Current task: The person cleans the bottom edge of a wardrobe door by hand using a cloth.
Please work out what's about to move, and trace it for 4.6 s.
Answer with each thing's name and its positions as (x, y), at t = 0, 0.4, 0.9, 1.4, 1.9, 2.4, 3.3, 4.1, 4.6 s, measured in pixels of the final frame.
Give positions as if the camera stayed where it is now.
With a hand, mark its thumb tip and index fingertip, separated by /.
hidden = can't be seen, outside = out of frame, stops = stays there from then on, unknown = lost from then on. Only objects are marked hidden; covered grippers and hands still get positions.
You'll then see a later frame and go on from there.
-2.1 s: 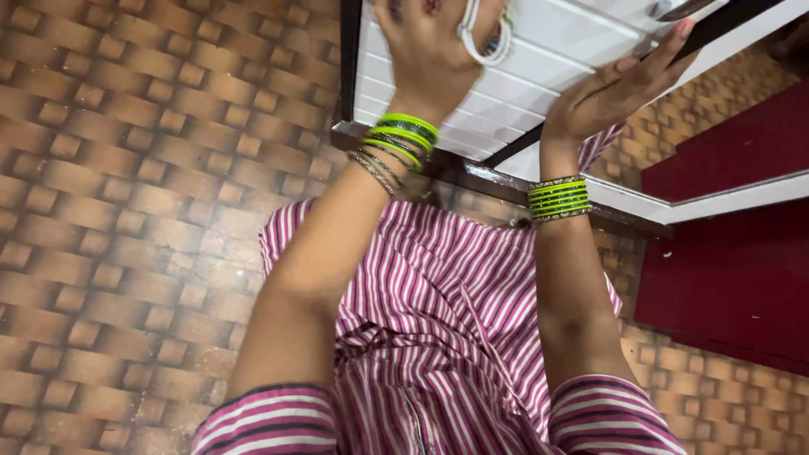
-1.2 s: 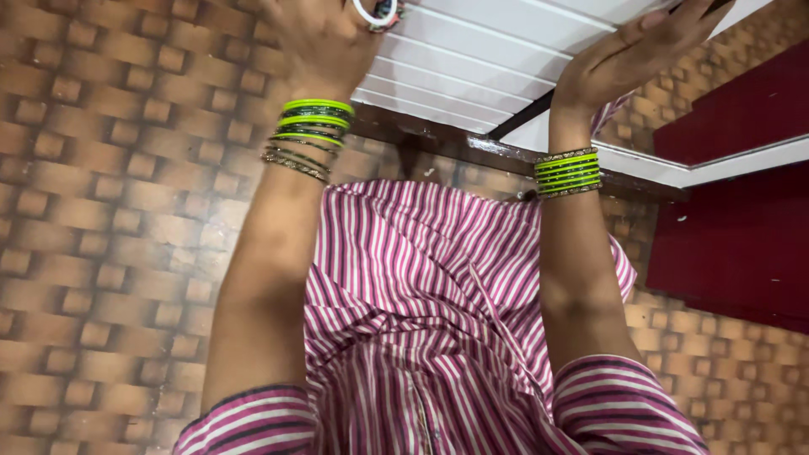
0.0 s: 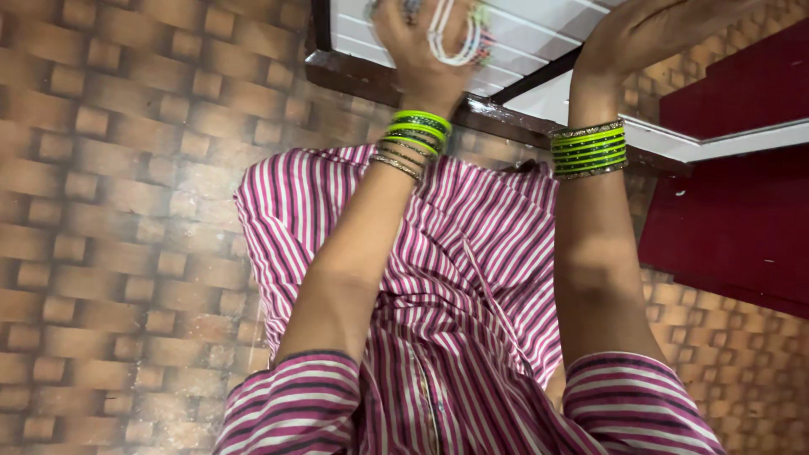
multicolored cloth with white cord: (470, 35) (501, 43) (408, 41) (523, 70) (395, 40) (460, 48) (387, 40) (389, 60) (405, 69)
left hand: (478, 40)/outside (494, 46)/(496, 13) (408, 31)/(386, 12) (527, 65)/(526, 30) (399, 26)/(389, 9) (460, 45)/(438, 18) (395, 38)/(363, 21) (389, 74)/(401, 52) (404, 83)/(397, 48)
right hand: outside outside outside (661, 2)/outside (669, 1)/outside (665, 0)/outside (656, 2)/outside (628, 17)/(676, 6) (596, 34)/(642, 19)

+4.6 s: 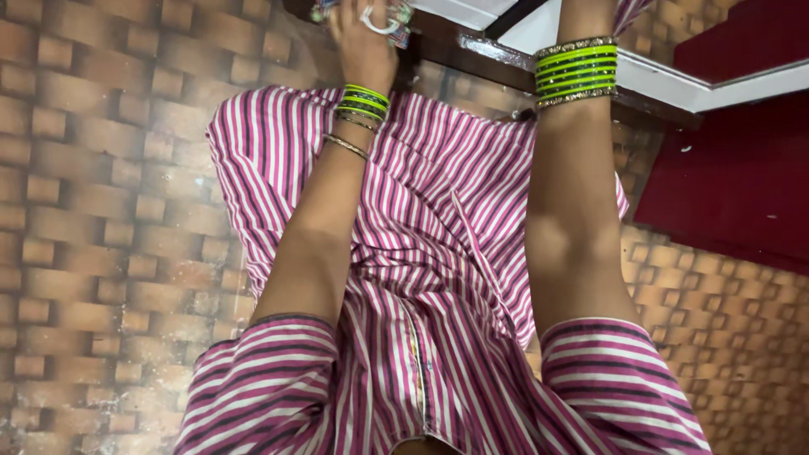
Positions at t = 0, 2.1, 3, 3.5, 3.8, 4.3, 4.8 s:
multicolored cloth with white cord: (387, 18) (417, 49) (522, 72) (473, 64) (440, 58) (370, 43) (434, 46)
left hand: (387, 35)/outside (332, 9)/(308, 0) (350, 29)/(319, 10) (334, 27)/(325, 22) (337, 21)/(309, 4) (321, 10)/outside (321, 9)/outside
right hand: outside (443, 81)/(439, 64) (539, 91)/(571, 68) unknown

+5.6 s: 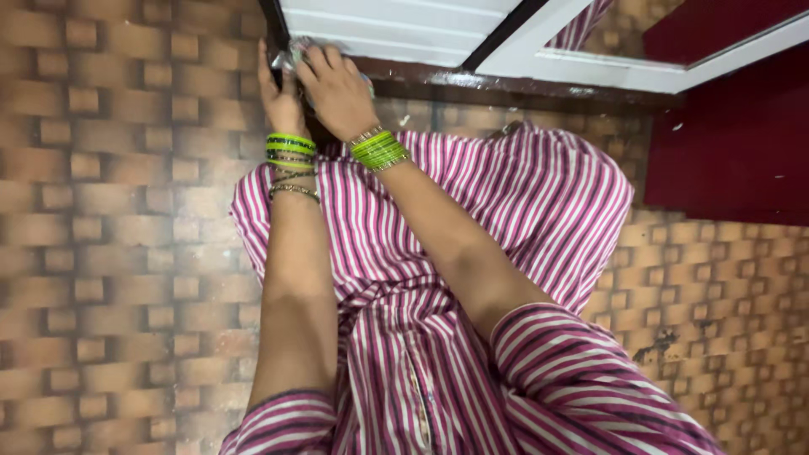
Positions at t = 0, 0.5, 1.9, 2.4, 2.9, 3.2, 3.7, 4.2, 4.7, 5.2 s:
multicolored cloth with white cord: (297, 56) (445, 76) (280, 45) (492, 84) (576, 76) (498, 74) (294, 66) (296, 32) (273, 48) (400, 63)
left hand: (290, 62)/(264, 38) (312, 61)/(268, 35) (273, 54)/(266, 27) (283, 55)/(273, 32) (338, 71)/(271, 41) (338, 74)/(278, 44) (272, 62)/(255, 36) (245, 68)/(246, 42) (251, 67)/(266, 40) (252, 71)/(255, 52)
right hand: (313, 83)/(307, 61) (447, 102)/(450, 76) (294, 78)/(293, 57) (509, 100)/(508, 75) (578, 76)/(618, 74) (503, 79)/(537, 75) (314, 97)/(304, 62) (317, 32)/(316, 22) (297, 71)/(283, 44) (424, 91)/(412, 64)

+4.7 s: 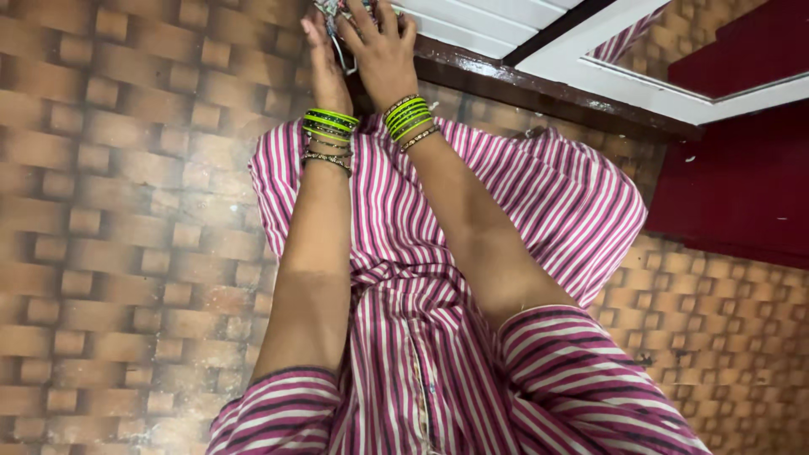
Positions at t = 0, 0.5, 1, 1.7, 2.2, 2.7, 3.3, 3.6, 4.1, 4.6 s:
multicolored cloth with white cord: (334, 15) (454, 56) (357, 49) (411, 86) (510, 110) (308, 4) (483, 73) (417, 53) (363, 46) (466, 70)
left hand: (303, 31)/(321, 6) (303, 36)/(305, 16) (288, 34)/(308, 16) (307, 30)/(307, 21) (314, 35)/(306, 22) (299, 41)/(318, 22) (326, 34)/(311, 17) (327, 33)/(309, 17) (325, 40)/(318, 19) (342, 33)/(326, 11)
right hand: (353, 44)/(345, 14) (470, 88)/(466, 58) (377, 84)/(355, 55) (430, 108)/(414, 88) (532, 131)/(518, 116) (322, 49)/(292, 11) (490, 100)/(482, 72) (432, 81)/(421, 52) (388, 78)/(373, 49) (470, 94)/(465, 68)

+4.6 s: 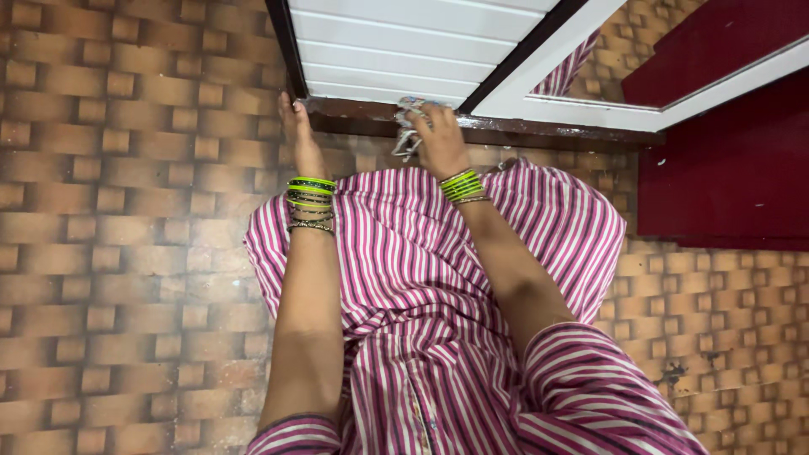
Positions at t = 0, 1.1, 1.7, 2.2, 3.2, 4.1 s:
multicolored cloth with white cord: (411, 116) (419, 123) (308, 108) (428, 117) (390, 120) (297, 104)
left hand: (296, 106)/(282, 90) (322, 110)/(284, 91) (288, 109)/(284, 89) (296, 102)/(284, 86) (278, 109)/(277, 90) (276, 108)/(280, 87)
right hand: (419, 136)/(409, 115) (420, 137)/(423, 114) (329, 135)/(312, 109) (426, 134)/(426, 112) (397, 138)/(401, 104) (311, 131)/(306, 104)

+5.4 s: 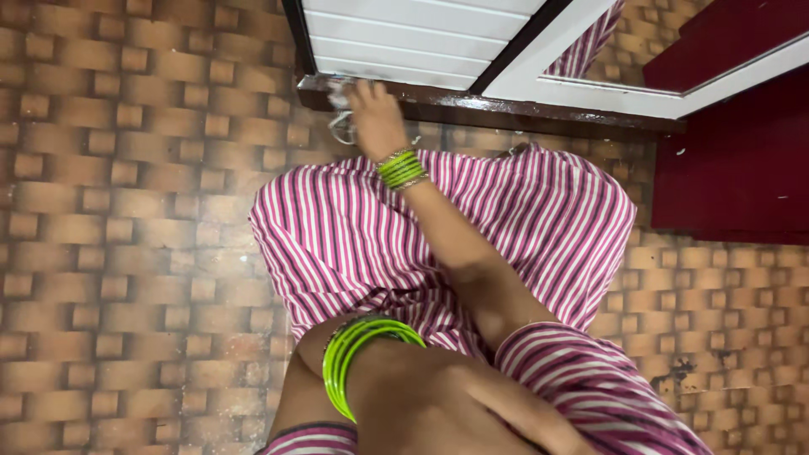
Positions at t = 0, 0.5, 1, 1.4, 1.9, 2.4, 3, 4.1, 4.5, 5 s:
multicolored cloth with white cord: (341, 95) (408, 99) (298, 81) (429, 98) (349, 89) (431, 103) (427, 105) (431, 100) (420, 110) (450, 73)
right hand: (360, 114)/(352, 89) (420, 121)/(424, 88) (299, 105)/(300, 88) (438, 127)/(439, 96) (364, 114)/(358, 86) (441, 133)/(447, 97) (436, 131)/(437, 98) (433, 119)/(453, 94) (431, 124)/(440, 95) (446, 95)/(472, 66)

